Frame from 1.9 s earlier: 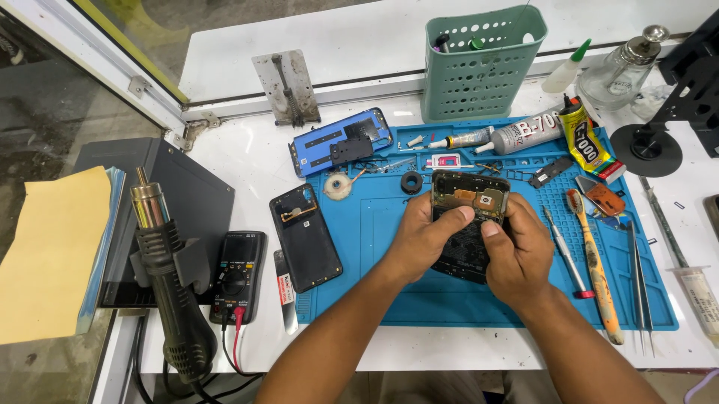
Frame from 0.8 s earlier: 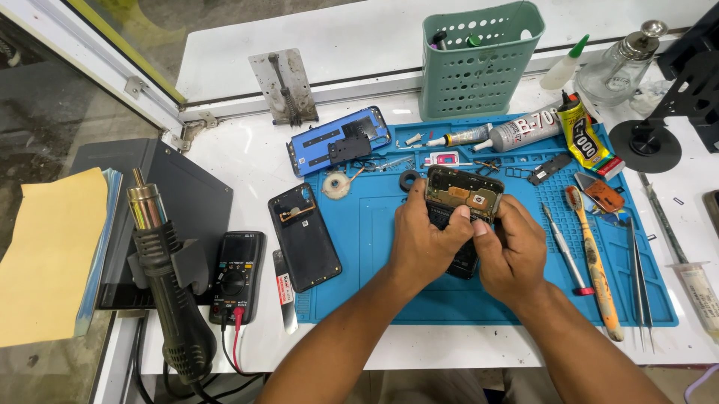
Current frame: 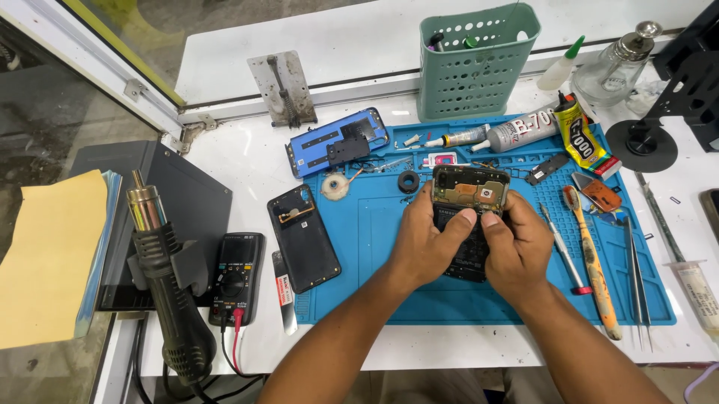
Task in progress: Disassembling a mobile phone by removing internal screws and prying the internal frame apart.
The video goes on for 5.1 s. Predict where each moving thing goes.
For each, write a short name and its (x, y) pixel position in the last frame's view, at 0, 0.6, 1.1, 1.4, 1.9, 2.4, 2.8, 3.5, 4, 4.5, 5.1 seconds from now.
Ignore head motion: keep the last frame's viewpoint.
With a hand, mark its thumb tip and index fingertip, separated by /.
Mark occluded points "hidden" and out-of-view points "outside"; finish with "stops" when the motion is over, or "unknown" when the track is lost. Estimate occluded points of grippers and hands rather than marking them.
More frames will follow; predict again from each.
opened black phone with exposed battery and circuit board: (465, 221) (465, 224) (459, 228) (466, 225) (471, 224) (470, 226) (482, 228) (485, 231) (484, 231) (479, 227) (471, 227)
left hand: (480, 211)/(448, 171) (477, 211)/(478, 198) (475, 210)/(470, 203) (478, 213)/(477, 202) (479, 225)/(480, 205) (472, 218)/(479, 204) (491, 235)/(491, 194) (500, 246)/(492, 208) (498, 246)/(492, 201) (479, 223)/(482, 197) (473, 217)/(469, 197)
right hand: (488, 208)/(473, 196) (490, 215)/(473, 203) (483, 219)/(468, 207) (490, 214)/(473, 202) (493, 221)/(478, 207) (496, 227)/(479, 212) (509, 232)/(495, 214) (511, 236)/(499, 217) (510, 237)/(498, 216) (503, 236)/(493, 212) (496, 229)/(482, 207)

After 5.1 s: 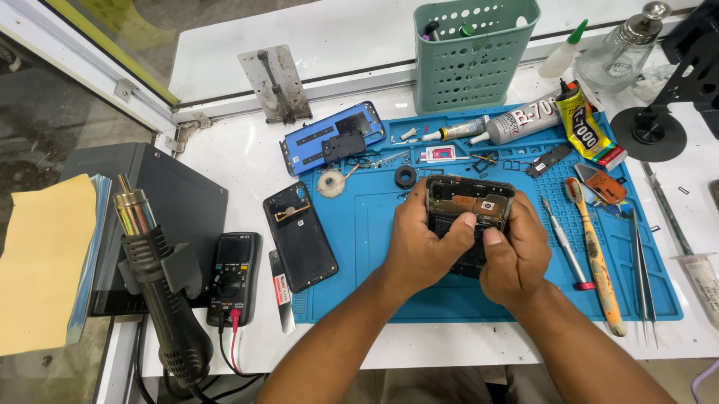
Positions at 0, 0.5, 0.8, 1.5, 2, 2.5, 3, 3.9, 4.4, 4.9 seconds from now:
left hand: (468, 215)/(465, 194) (467, 217)/(465, 200) (460, 218)/(451, 197) (464, 218)/(456, 193) (460, 210)/(451, 177) (462, 208)/(457, 181) (463, 207)/(461, 189) (473, 215)/(468, 185) (465, 215)/(465, 188) (466, 210)/(464, 191)
right hand: (493, 227)/(478, 204) (486, 223)/(468, 203) (486, 223)/(470, 202) (487, 223)/(471, 200) (483, 214)/(467, 191) (483, 216)/(469, 190) (483, 218)/(469, 192) (488, 221)/(482, 198) (487, 219)/(478, 198) (483, 221)/(474, 199)

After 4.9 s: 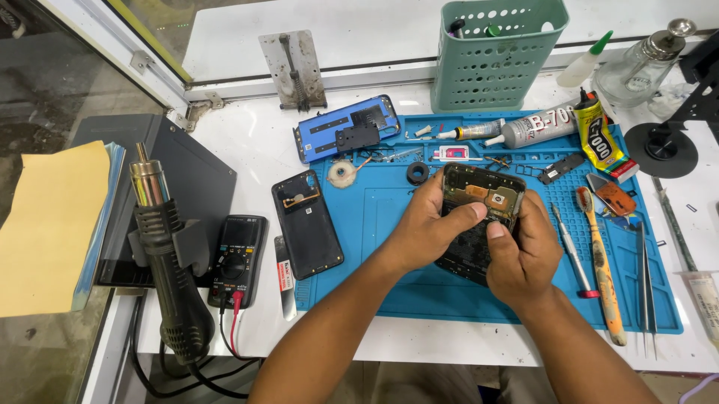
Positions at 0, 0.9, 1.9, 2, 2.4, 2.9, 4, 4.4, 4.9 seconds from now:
left hand: (484, 207)/(483, 188) (488, 209)/(485, 185) (490, 213)/(491, 184) (486, 214)/(490, 184) (488, 222)/(489, 186) stops

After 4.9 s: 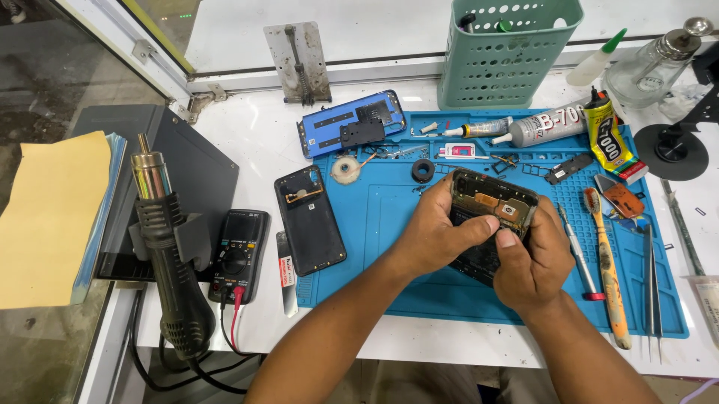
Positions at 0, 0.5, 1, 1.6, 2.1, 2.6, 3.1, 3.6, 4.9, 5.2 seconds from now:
opened black phone with exposed battery and circuit board: (486, 227) (485, 227) (484, 227) (484, 225) (479, 226) (485, 225) (488, 226) (487, 226) (454, 185) (446, 189)
left hand: (492, 221)/(491, 195) (494, 220)/(493, 195) (492, 219)/(490, 198) (485, 217)/(489, 195) (489, 217)/(489, 200) (484, 216)/(493, 193) (481, 205)/(495, 190) (500, 210)/(496, 181) (464, 187)/(475, 148) (453, 186)/(466, 157)
right hand: (510, 229)/(503, 208) (510, 227)/(499, 207) (506, 225)/(498, 204) (508, 221)/(499, 202) (503, 222)/(496, 204) (508, 218)/(499, 200) (520, 218)/(501, 195) (526, 208)/(528, 172) (503, 200)/(503, 192) (493, 209)/(481, 204)

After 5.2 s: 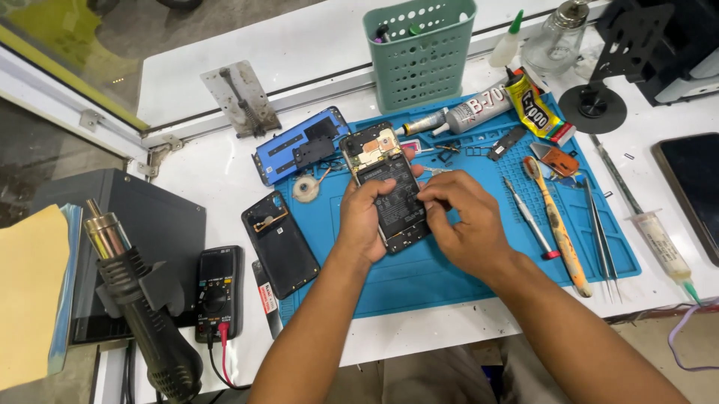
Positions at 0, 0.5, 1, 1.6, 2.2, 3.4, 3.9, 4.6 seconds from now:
opened black phone with exposed battery and circuit board: (388, 187) (381, 189) (381, 189) (390, 195) (443, 231) (447, 238) stops
left hand: (393, 183)/(399, 154) (387, 180)/(386, 152) (387, 178)/(385, 148) (393, 180)/(398, 157) (455, 221)/(471, 201) (458, 228)/(470, 215) stops
right hand: (430, 197)/(417, 194) (499, 267)/(494, 243) (659, 281)/(652, 265) (543, 293)/(541, 270) (520, 233)/(518, 185) (462, 74)/(443, 37) (386, 57)/(379, 36) (373, 78)/(387, 59)

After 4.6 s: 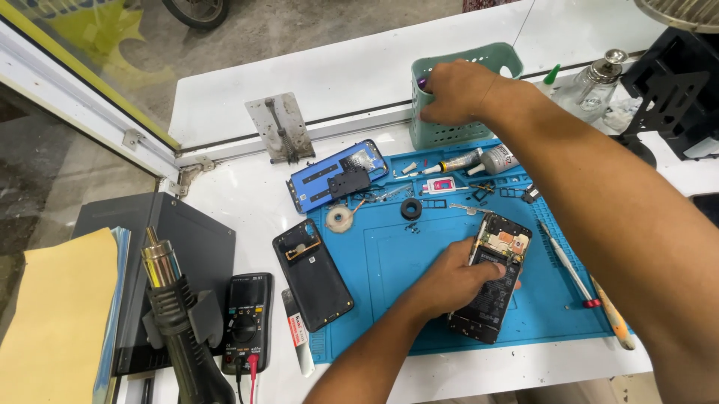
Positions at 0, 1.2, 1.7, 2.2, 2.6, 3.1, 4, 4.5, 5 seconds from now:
opened black phone with exposed battery and circuit board: (491, 277) (489, 278) (490, 280) (489, 281) (485, 264) (491, 271) (458, 245) (441, 223) (452, 219)
flat metal pry tool with red and white label: (298, 331) (298, 331) (298, 331) (298, 331) (290, 314) (282, 296) (517, 204) (505, 199) (520, 200)
left hand: (502, 269)/(513, 257) (502, 269)/(511, 257) (502, 272)/(511, 265) (503, 278)/(511, 272) (487, 274)/(500, 260) (500, 267)/(510, 254) (454, 229)/(466, 218) (439, 219)/(440, 198) (459, 219)/(456, 184)
right hand: (418, 116)/(430, 98) (429, 72)/(434, 92) (445, 74)/(441, 67) (380, 152)/(364, 146) (289, 359)/(290, 367) (280, 355)/(278, 360) (536, 197)/(539, 177) (502, 208)/(504, 201) (507, 207)/(516, 205)

